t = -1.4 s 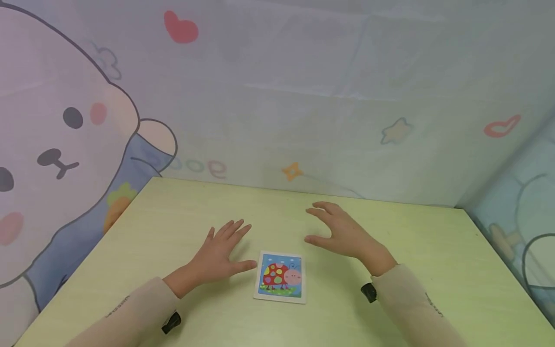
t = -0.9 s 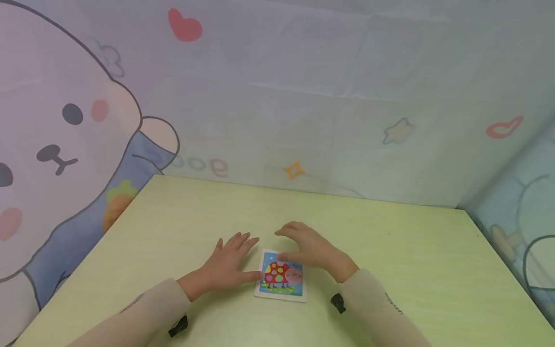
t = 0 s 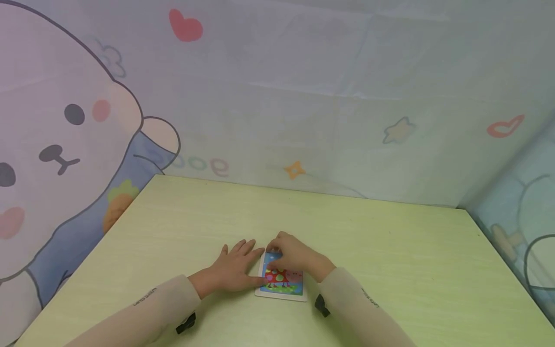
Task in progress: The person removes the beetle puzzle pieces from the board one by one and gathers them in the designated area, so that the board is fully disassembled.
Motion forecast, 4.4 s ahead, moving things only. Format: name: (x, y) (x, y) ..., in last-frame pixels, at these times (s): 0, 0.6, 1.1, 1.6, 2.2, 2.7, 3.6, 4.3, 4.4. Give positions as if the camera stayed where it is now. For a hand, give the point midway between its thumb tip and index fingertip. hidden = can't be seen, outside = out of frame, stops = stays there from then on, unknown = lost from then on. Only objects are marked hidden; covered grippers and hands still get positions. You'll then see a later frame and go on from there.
blue corner puzzle piece with yellow tab: (271, 258) (270, 258) (270, 257) (270, 256) (296, 237) (317, 228) (327, 228) stops
right hand: (266, 255) (266, 255) (266, 254) (266, 252) (292, 230) (312, 221) (321, 222) stops

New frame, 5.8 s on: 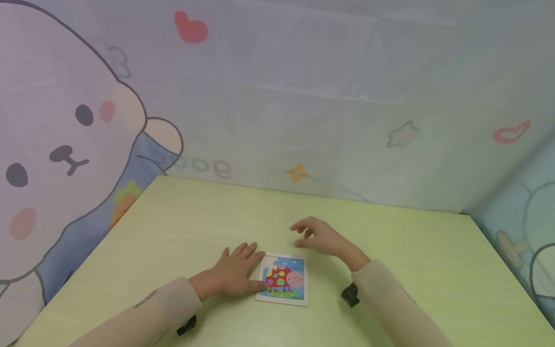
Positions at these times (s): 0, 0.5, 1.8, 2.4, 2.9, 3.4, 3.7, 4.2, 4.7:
right hand: (291, 233) (278, 251) (277, 262) (276, 262) (277, 260) (278, 254) stops

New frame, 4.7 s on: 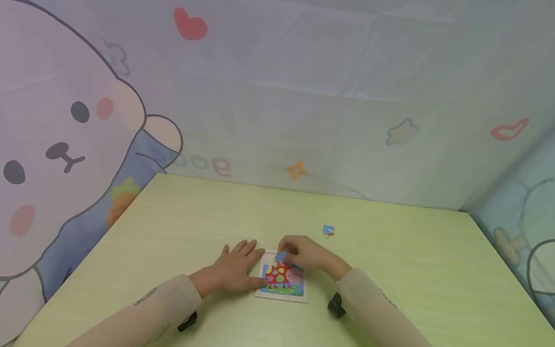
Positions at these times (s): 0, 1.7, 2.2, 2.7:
blue and red edge puzzle piece: (282, 256) (346, 228) (349, 231) hidden
right hand: (279, 251) (338, 222) (341, 225) unknown

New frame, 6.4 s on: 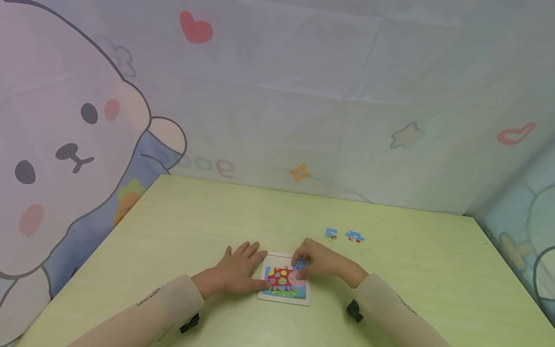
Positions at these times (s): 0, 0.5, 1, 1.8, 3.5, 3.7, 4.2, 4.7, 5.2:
blue corner puzzle piece with antennae: (299, 265) (300, 265) (299, 264) (300, 262) (364, 241) (372, 239) (375, 239) stops
right hand: (292, 266) (292, 264) (294, 262) (296, 256) (355, 234) (361, 233) (366, 233) stops

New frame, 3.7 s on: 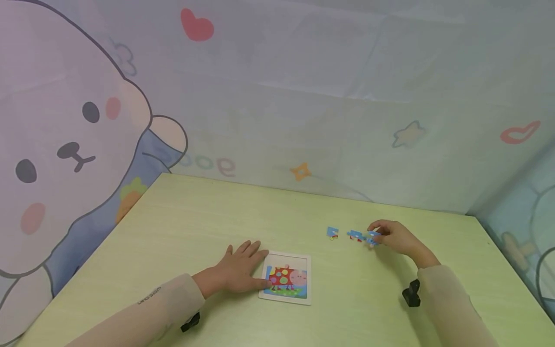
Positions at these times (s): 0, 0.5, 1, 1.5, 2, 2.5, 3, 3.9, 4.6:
right hand: (362, 232) (367, 232) (369, 232) (369, 232) (353, 225) (315, 232) (283, 250) (271, 266) (271, 268)

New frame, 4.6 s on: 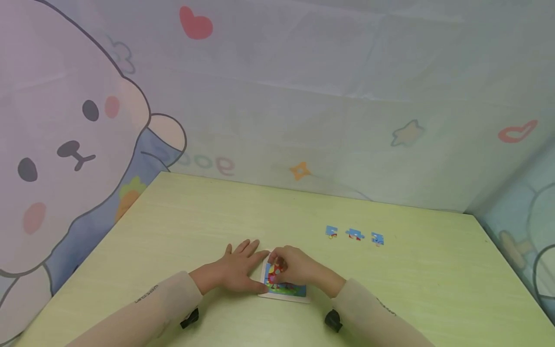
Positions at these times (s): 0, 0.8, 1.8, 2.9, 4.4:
red spotted puzzle piece with blue edge: (271, 271) (272, 270) (312, 251) (331, 250) (331, 253)
right hand: (270, 266) (273, 260) (310, 242) (327, 242) (320, 237)

